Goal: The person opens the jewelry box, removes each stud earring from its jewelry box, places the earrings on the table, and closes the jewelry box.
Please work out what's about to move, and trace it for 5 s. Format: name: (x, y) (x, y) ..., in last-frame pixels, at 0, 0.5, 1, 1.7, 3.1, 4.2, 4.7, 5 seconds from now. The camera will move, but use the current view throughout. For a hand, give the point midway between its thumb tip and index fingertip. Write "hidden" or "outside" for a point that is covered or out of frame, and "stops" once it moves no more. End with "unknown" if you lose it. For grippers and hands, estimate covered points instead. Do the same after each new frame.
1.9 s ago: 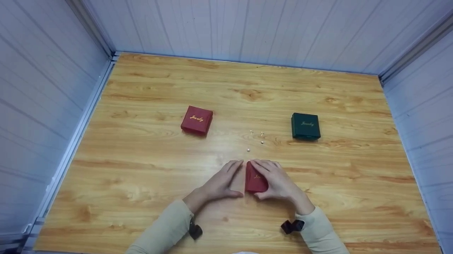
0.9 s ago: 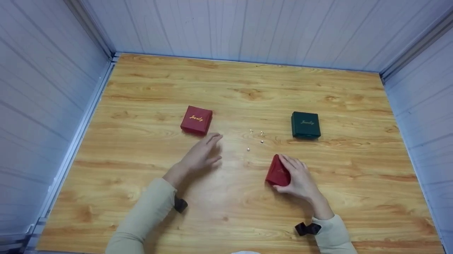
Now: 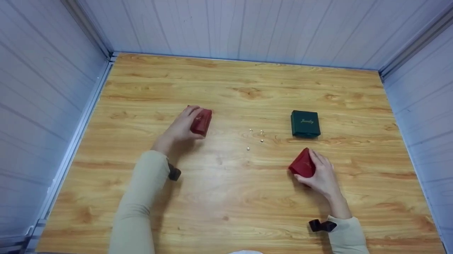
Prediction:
red jewelry box: (303, 164) (318, 159) (327, 151) (339, 141) (339, 139) (341, 141) stops
red jewelry box base with black lining: (197, 125) (198, 124) (198, 124) (197, 125) (196, 126) (201, 133) (210, 142) (218, 149)
red box lid with gold lettering: (197, 120) (198, 119) (198, 119) (198, 120) (196, 122) (199, 129) (208, 138) (216, 146)
left hand: (201, 121) (196, 118) (195, 118) (194, 119) (193, 122) (197, 129) (206, 138) (214, 145)
right hand: (301, 161) (317, 154) (327, 145) (340, 134) (340, 131) (342, 137) (334, 146) (327, 151)

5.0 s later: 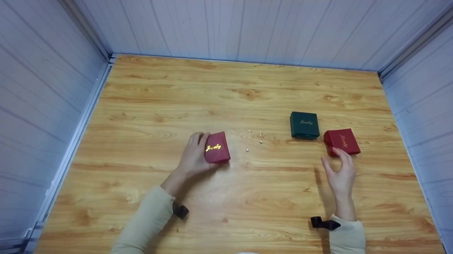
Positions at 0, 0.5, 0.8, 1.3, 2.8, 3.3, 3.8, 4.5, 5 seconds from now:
red jewelry box base with black lining: (217, 151) (230, 161) (237, 167) (248, 178) (259, 190) (258, 190) (256, 191) stops
red box lid with gold lettering: (214, 147) (228, 157) (235, 163) (247, 173) (258, 184) stops
left hand: (213, 147) (226, 156) (233, 162) (244, 172) (255, 184) (254, 184) (250, 184) (244, 182) (242, 183)
right hand: (326, 152) (312, 154) (303, 156) (287, 160) (255, 178) (254, 181) (252, 186) (249, 187) (249, 187)

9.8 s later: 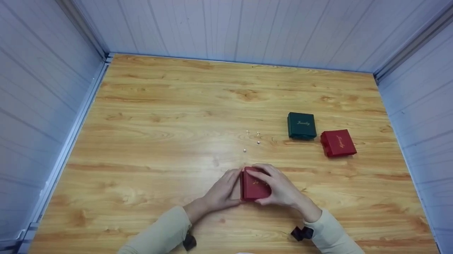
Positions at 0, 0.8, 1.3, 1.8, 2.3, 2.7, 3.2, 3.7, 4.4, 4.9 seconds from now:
red box lid with gold lettering: (258, 183) (281, 179) (290, 183) stops
right hand: (250, 185) (272, 180) (280, 184) (279, 186) (279, 187) (279, 187) (278, 182) (274, 179) (266, 179) (262, 180)

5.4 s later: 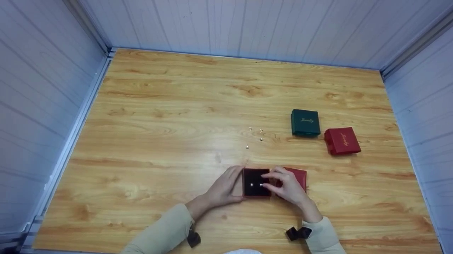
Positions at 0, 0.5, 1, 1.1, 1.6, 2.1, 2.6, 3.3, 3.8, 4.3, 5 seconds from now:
pearl stud earring: (261, 185) (261, 185) (261, 185) (261, 185) (261, 185) (262, 184) (264, 183) (271, 174) (272, 167) (273, 160) (273, 149)
right hand: (260, 180) (260, 182) (259, 183) (259, 183) (259, 184) (260, 184) (263, 183) (270, 174) (271, 167) (270, 159) (270, 148)

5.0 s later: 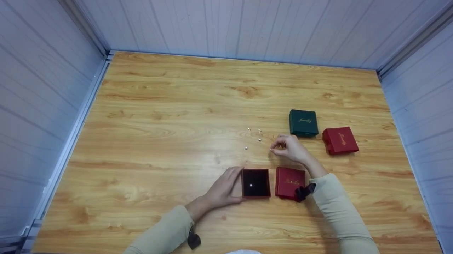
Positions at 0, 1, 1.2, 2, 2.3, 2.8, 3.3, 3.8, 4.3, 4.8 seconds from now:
right hand: (269, 148) (269, 141) (268, 141) (269, 139) (270, 140) (269, 141) (267, 146) (265, 153) (263, 159) (260, 166)

